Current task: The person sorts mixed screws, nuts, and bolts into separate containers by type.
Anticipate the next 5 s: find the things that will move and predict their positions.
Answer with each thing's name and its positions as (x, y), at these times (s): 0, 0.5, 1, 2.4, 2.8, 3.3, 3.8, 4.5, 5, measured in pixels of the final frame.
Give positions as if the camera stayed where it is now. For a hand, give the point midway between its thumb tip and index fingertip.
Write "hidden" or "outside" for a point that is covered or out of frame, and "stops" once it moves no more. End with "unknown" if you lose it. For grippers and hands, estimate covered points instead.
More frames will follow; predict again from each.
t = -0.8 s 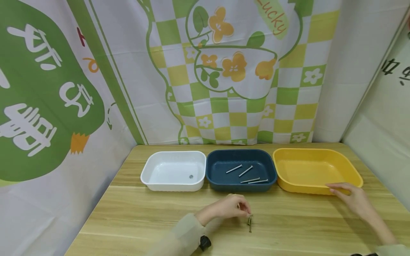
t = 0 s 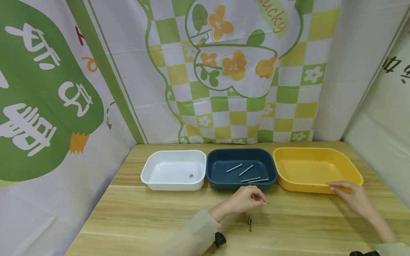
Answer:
small brass screw: (267, 203) (275, 196) (281, 186) (294, 176) (293, 179) (311, 167) stops
left hand: (268, 202) (275, 195) (281, 186) (295, 176) (294, 176) (290, 176) (287, 182) (279, 199) (270, 206)

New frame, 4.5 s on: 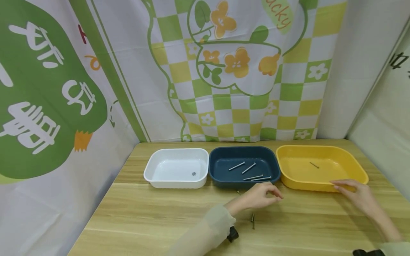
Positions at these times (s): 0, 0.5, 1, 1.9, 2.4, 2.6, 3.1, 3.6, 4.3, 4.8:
left hand: (283, 198) (274, 204) (264, 210) (256, 215) (255, 216) (255, 217) (255, 216) (253, 217) (254, 215) (255, 212)

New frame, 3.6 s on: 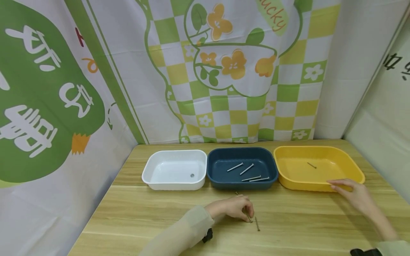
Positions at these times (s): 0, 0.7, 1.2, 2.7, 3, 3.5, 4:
small brass screw: (250, 219) (252, 218) (252, 214) (270, 203) (274, 201) (281, 194) (285, 187)
left hand: (251, 218) (252, 216) (253, 213) (271, 201) (275, 199) (283, 193) (288, 186)

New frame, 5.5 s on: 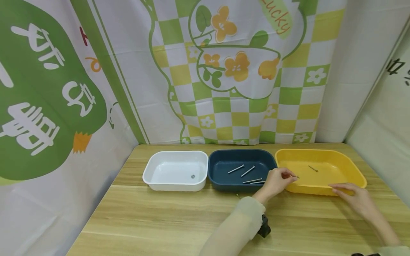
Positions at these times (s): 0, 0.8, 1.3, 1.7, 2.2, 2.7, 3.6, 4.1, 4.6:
left hand: (297, 177) (298, 178) (295, 183) (293, 188) (288, 196) (280, 203) (266, 213) (262, 218) (261, 223)

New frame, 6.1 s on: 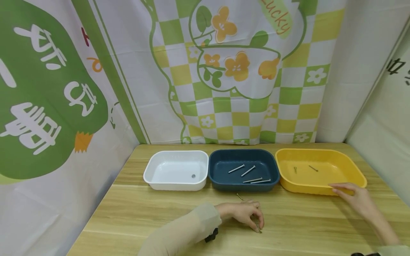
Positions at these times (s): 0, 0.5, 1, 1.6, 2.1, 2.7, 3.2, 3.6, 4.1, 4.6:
small brass screw: (260, 230) (261, 229) (263, 225) (269, 217) (275, 213) (281, 205) (285, 198) (287, 193) (292, 186) (295, 182)
left hand: (261, 228) (261, 228) (263, 223) (269, 214) (274, 211) (281, 203) (285, 197) (288, 192) (292, 186) (294, 181)

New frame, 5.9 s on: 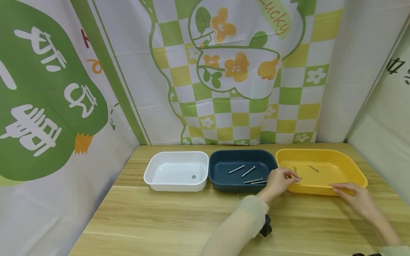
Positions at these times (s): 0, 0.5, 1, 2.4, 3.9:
left hand: (301, 178) (299, 178) (294, 178) (281, 190) (253, 197)

